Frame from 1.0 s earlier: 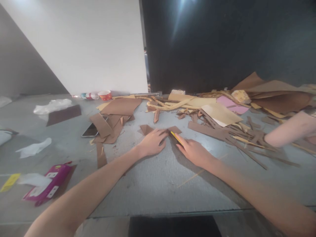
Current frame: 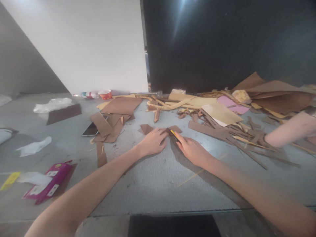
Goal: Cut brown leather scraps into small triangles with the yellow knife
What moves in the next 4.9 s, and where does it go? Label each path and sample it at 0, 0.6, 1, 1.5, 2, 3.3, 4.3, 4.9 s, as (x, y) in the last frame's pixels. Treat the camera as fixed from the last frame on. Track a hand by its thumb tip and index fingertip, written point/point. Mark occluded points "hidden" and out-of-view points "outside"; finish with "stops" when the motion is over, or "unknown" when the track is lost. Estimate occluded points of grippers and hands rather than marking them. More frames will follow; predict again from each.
yellow utility knife: (174, 134) (175, 134) (174, 134) (174, 134) (174, 134) (183, 143) (193, 127) (195, 129)
small brown leather piece: (174, 130) (174, 130) (174, 130) (174, 130) (174, 130) (174, 130) (175, 143) (176, 144)
left hand: (165, 140)/(170, 136) (165, 140)/(170, 136) (165, 140)/(171, 136) (166, 140)/(171, 137) (166, 140)/(169, 138) (165, 140)/(170, 138) (168, 141)/(169, 137) (170, 144)/(166, 145)
right hand: (178, 143)/(174, 133) (177, 142)/(173, 132) (178, 143)/(172, 131) (178, 143)/(172, 131) (178, 143)/(172, 132) (184, 149)/(176, 139) (188, 134)/(186, 131) (176, 148)/(180, 140)

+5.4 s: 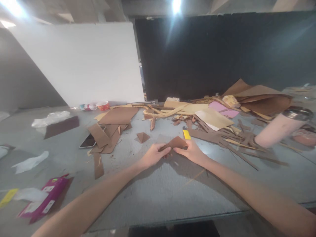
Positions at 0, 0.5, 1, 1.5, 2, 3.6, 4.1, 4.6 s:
small brown leather piece: (175, 144) (177, 143) (177, 144) (177, 144) (177, 143) (176, 148) (176, 148) (170, 150)
left hand: (172, 148)/(170, 155) (173, 149)/(172, 156) (174, 149)/(171, 156) (174, 150)/(172, 158) (174, 149)/(171, 158) (173, 149)/(172, 159) (174, 150)/(172, 162) (171, 146)/(169, 155)
right hand: (173, 149)/(172, 148) (175, 149)/(176, 151) (172, 150)/(175, 155) (172, 149)/(176, 156) (172, 148)/(174, 153) unknown

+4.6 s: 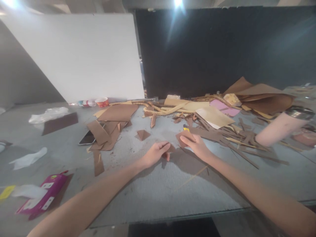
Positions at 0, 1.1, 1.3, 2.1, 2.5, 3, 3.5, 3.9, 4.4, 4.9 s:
small brown leather piece: (170, 148) (150, 125) (149, 126) (142, 129) stops
long brown leather strip: (206, 134) (206, 134) (198, 130) (199, 126) (178, 141) (171, 141) (170, 140) (169, 139) (167, 139) (166, 139)
left hand: (171, 144)/(170, 153) (147, 132)/(149, 132) (148, 135)/(151, 124) (158, 141)/(164, 142) (161, 138)/(164, 135) (160, 141)/(163, 138) (168, 153)/(178, 150) (165, 149)/(174, 149) stops
right hand: (181, 137)/(184, 143) (188, 131)/(188, 133) (195, 130)/(196, 130) (204, 124)/(204, 124) (183, 137)/(184, 139) (185, 135)/(184, 132) (179, 137)/(179, 135) (180, 137)/(178, 139) (178, 142)/(174, 144) (179, 145)/(170, 139)

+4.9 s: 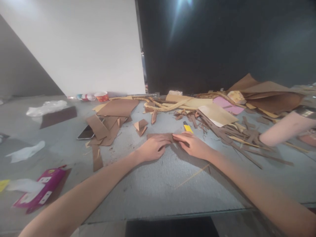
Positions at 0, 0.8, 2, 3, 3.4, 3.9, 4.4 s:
long brown leather strip: (169, 136) (168, 136) (168, 137) (163, 137) (160, 139) (161, 139) (158, 140)
left hand: (164, 146)/(174, 145) (163, 147)/(175, 142) (165, 147)/(175, 142) (162, 144)/(168, 141) (162, 145)/(169, 141) (163, 145)/(170, 140) (164, 145)/(172, 139)
right hand: (180, 142)/(171, 136) (179, 144)/(170, 136) (180, 144)/(176, 143) (183, 142)/(178, 141) (173, 150)/(168, 139) (182, 144)/(180, 146) (174, 149)/(171, 138)

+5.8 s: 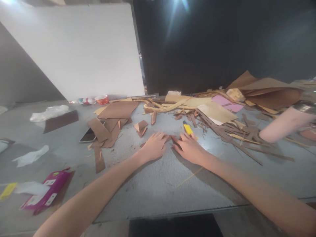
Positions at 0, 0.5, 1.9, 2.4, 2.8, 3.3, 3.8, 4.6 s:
yellow utility knife: (188, 130) (188, 130) (188, 130) (188, 130) (188, 129) (185, 125) (183, 127) (176, 132)
long brown leather strip: (158, 142) (163, 153) (171, 155) (171, 153) (167, 154) (165, 147) (164, 142) (164, 142)
left hand: (164, 144)/(170, 140) (165, 143)/(171, 142) (160, 143)/(164, 148) (157, 144)/(168, 141) (155, 141)/(168, 138) (152, 142)/(162, 136) (149, 141)/(158, 135) (151, 138)/(159, 135)
right hand: (174, 145)/(171, 138) (177, 143)/(176, 135) (174, 147)/(170, 139) (182, 137)/(178, 133) (190, 134)/(186, 126) (187, 132)/(182, 122) (186, 133)/(181, 123) (172, 146)/(173, 131)

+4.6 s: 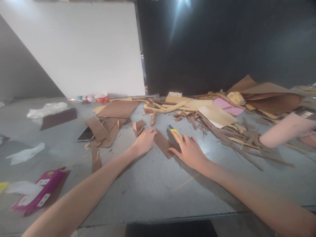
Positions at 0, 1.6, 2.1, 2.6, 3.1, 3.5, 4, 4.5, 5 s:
yellow utility knife: (176, 134) (172, 146) (172, 146) (172, 146) (173, 140) (173, 136) (171, 137) (169, 138) (168, 137)
long brown leather strip: (163, 144) (173, 132) stops
left hand: (150, 139)/(158, 136) (160, 144)/(166, 138) (160, 144)/(166, 138) (160, 144)/(167, 137) (161, 144)/(167, 136) (161, 143)/(167, 138) (160, 143)/(166, 136) (160, 142)/(166, 138) (160, 142)/(165, 139)

